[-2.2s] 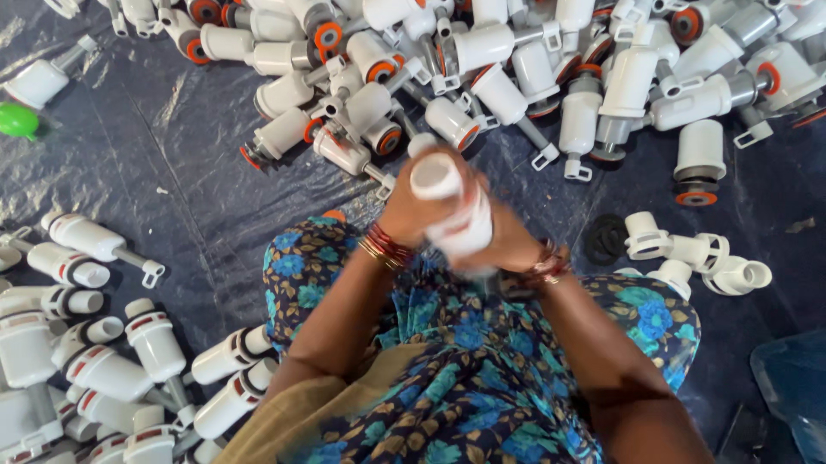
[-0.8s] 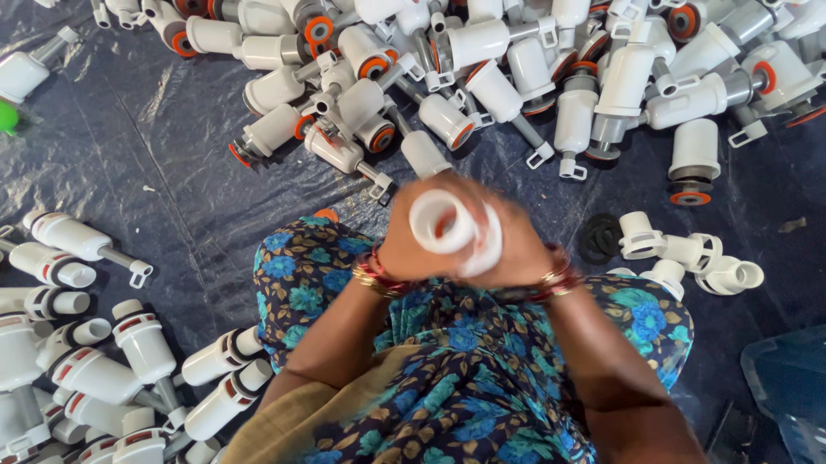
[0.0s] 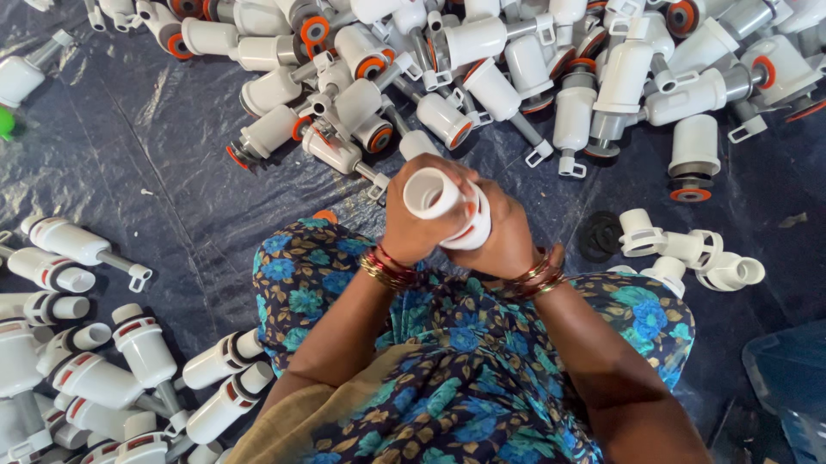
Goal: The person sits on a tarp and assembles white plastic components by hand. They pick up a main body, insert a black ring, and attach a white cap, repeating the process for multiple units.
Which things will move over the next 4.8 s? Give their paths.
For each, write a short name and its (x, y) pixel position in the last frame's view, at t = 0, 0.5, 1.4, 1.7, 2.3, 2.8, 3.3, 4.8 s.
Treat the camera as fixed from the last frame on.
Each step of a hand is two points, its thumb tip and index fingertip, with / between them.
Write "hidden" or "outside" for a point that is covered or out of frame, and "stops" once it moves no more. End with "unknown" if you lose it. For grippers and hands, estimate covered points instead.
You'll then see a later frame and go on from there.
white flush valve with cap: (452, 210) (440, 201) (444, 224) (456, 234) (446, 239) (446, 242) (449, 227) (139, 236)
black rubber ring: hidden hidden hidden hidden (564, 196) (564, 198) (500, 205) (155, 237)
left hand: (464, 206)/(453, 180) (456, 189)/(434, 169) (456, 224)/(445, 197) (480, 240)/(467, 217) (476, 251)/(460, 228) (479, 258)/(460, 228) (465, 248)/(461, 206) (179, 239)/(152, 236)
right hand: (444, 244)/(466, 184) (437, 238)/(459, 177) (438, 270)/(442, 202) (534, 208)/(566, 194) (561, 201)/(570, 199) (543, 216)/(558, 202) (504, 219)/(511, 188) (487, 193)/(500, 174)

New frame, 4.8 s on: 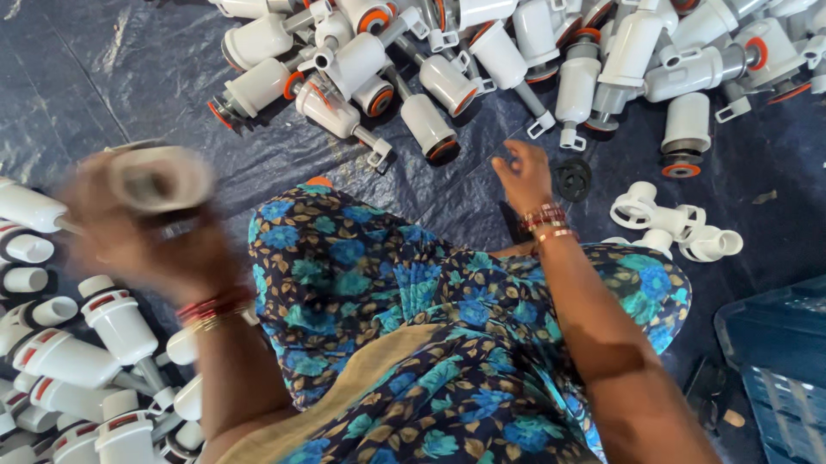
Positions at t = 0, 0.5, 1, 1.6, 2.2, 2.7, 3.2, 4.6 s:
white flush valve with cap: (161, 187) (59, 409) stops
white valve body with orange seal: (427, 125) (428, 125) (509, 123) (468, 155) (470, 156) (476, 149) (473, 146) (469, 147)
white slotted cap: (635, 206) (635, 206) (635, 206) (633, 195) (632, 184) (479, 181) (475, 189) (469, 203)
left hand: (184, 198)/(155, 192) (323, 190)/(293, 160) (479, 217)/(459, 136) (445, 183)/(443, 172) (450, 183)/(452, 170) (455, 187)/(469, 172) (463, 192)/(476, 165) (468, 196)/(472, 176)
right hand: (493, 162)/(506, 143) (426, 153)/(450, 133) (507, 155)/(501, 136) (578, 131)/(603, 118) (619, 162)/(641, 159) (470, 213)/(489, 173) (497, 187)/(501, 171) (487, 197)/(487, 176)

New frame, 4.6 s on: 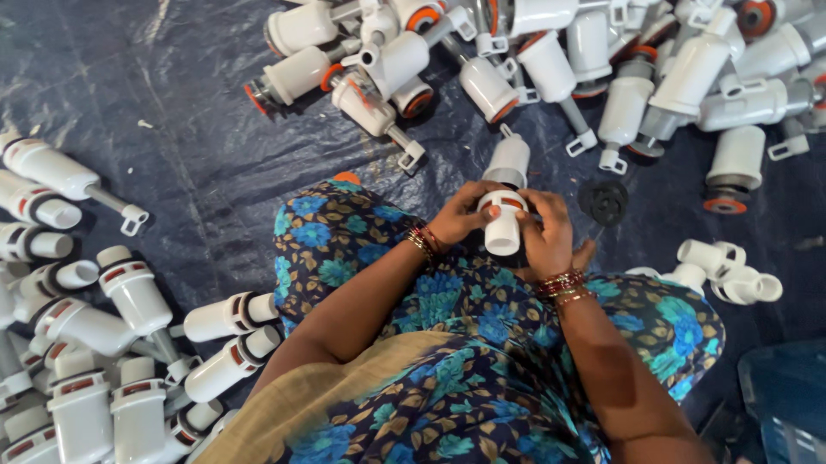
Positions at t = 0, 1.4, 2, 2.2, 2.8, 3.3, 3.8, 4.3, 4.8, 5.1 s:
white valve body with orange seal: (507, 162) (512, 165) (516, 167) (514, 172) (512, 168) (503, 183) (505, 173) (510, 159) stops
white slotted cap: (502, 222) (493, 222) (495, 230) (492, 236) (485, 228) (477, 249) (492, 218) (501, 211) (498, 209) (493, 209)
left hand: (499, 211)/(505, 190) (487, 209)/(485, 189) (492, 220)/(496, 198) (490, 223)/(496, 202) (484, 216)/(487, 196) (484, 239)/(485, 222) (497, 207)/(493, 186) (490, 212)/(495, 180) (488, 204)/(494, 179) (483, 196)/(488, 181)
right hand: (519, 214)/(522, 194) (507, 220)/(515, 200) (503, 225)/(514, 203) (498, 230)/(508, 208) (497, 224)/(507, 205) (482, 239)/(494, 223) (505, 209)/(507, 205) (522, 206)/(522, 195) (518, 205)/(520, 194) (513, 207)/(519, 194)

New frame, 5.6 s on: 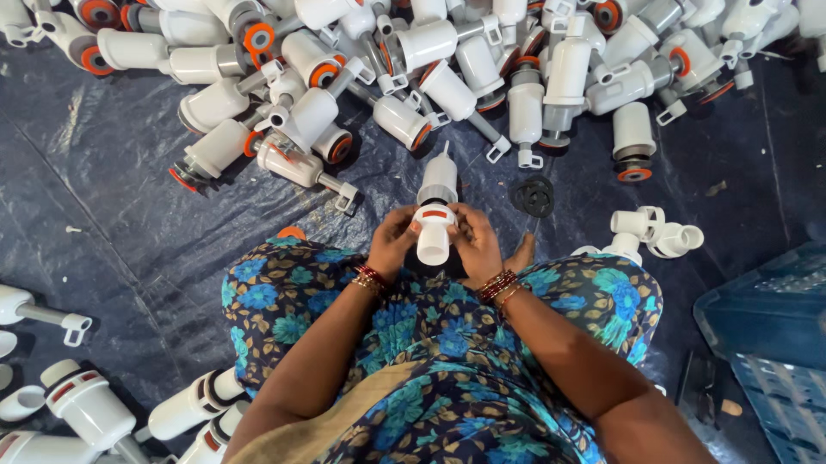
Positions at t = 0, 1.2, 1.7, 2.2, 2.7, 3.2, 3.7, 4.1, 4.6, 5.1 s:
white valve body with orange seal: (439, 180) (437, 191) (434, 192) (435, 190) (433, 188) (434, 189) (433, 190) (432, 201) (433, 197) (433, 208)
white slotted cap: (434, 233) (433, 256) (430, 258) (429, 258) (428, 253) (433, 256) (431, 261) (433, 277) (429, 265) (431, 284)
left hand: (418, 221)/(420, 208) (428, 242)/(428, 223) (423, 245)/(426, 224) (425, 246)/(429, 226) (423, 245)/(423, 224) (429, 247)/(428, 224) (426, 248)/(430, 229) (428, 261)/(433, 244) (423, 255)/(422, 236) (425, 270)/(429, 252)
right hand: (447, 228)/(449, 208) (442, 245)/(446, 226) (433, 252)/(440, 227) (431, 248)/(440, 227) (435, 248)/(439, 224) (440, 249)/(441, 226) (432, 250)/(439, 229) (434, 264)/(441, 245) (437, 258)/(440, 238) (429, 276)/(437, 254)

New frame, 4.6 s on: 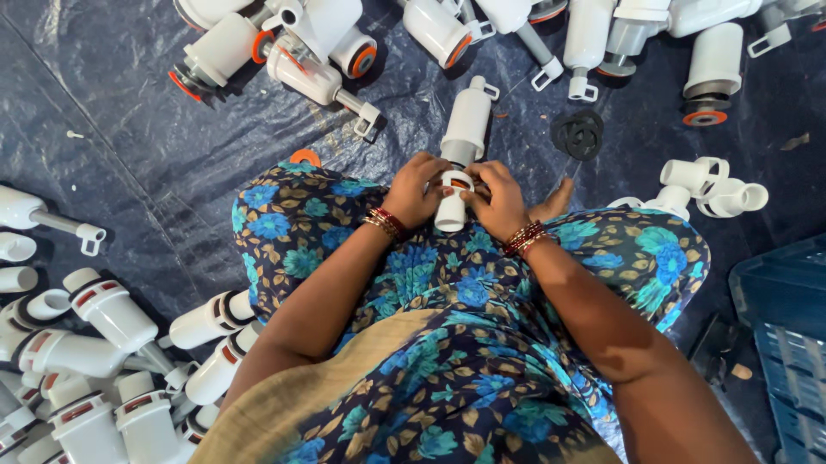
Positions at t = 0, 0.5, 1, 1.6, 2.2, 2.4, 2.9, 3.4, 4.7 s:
white valve body with orange seal: (466, 125) (464, 138) (462, 134) (464, 112) (463, 113) (464, 113) (461, 110) (483, 117) (464, 150)
white slotted cap: (453, 201) (453, 222) (447, 219) (451, 178) (453, 176) (453, 176) (446, 170) (408, 105) (412, 112)
left hand: (448, 191)/(449, 169) (448, 206)/(454, 187) (444, 208)/(448, 187) (455, 213)/(438, 152) (460, 208)/(444, 155) (461, 210)/(444, 149) (456, 197)/(443, 141) (358, 102)/(430, 108) (429, 103)/(429, 92)
right hand: (462, 195)/(468, 173) (452, 213)/(462, 190) (448, 210)/(457, 190) (467, 178)/(472, 161) (475, 177)/(476, 156) (471, 173)/(476, 151) (462, 173)/(472, 145) (492, 156)/(495, 90) (453, 179)/(461, 111)

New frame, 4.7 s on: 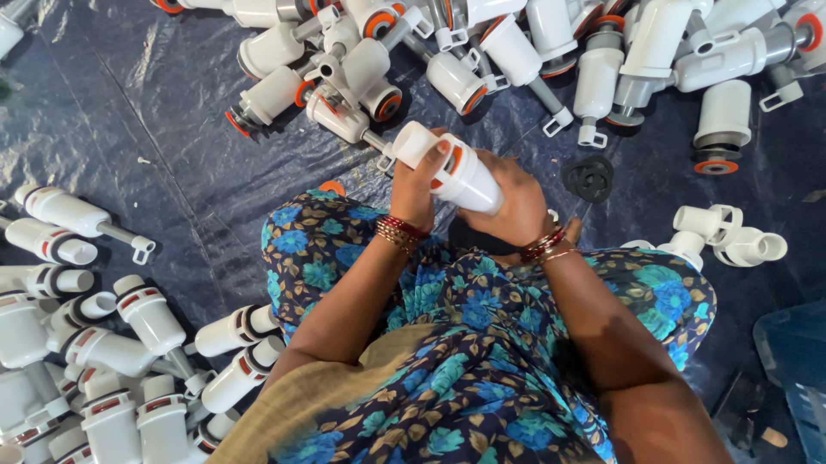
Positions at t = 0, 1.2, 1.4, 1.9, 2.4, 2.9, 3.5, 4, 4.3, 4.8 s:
white valve body with orange seal: (474, 187) (476, 201) (476, 201) (468, 201) (477, 194) (486, 190) (481, 226) (477, 204) (478, 178) (467, 186)
white slotted cap: (427, 152) (438, 161) (438, 164) (433, 162) (453, 153) (461, 161) (461, 184) (456, 163) (449, 154) (439, 156)
left hand: (442, 144)/(444, 135) (457, 165)/(442, 139) (456, 167)/(443, 135) (451, 174)/(442, 140) (476, 158)/(462, 130) (490, 163)/(470, 139) (488, 191)/(481, 161) (478, 170)/(471, 145) (475, 147)/(457, 132) (466, 149)/(446, 133)
right hand: (463, 213)/(471, 153) (461, 234)/(465, 174) (460, 230)/(466, 169) (453, 230)/(460, 166) (463, 228)/(471, 166) (462, 219)/(478, 156) (466, 250)/(462, 182) (458, 231)/(476, 160) (458, 201)/(492, 148) (447, 211)/(483, 154)

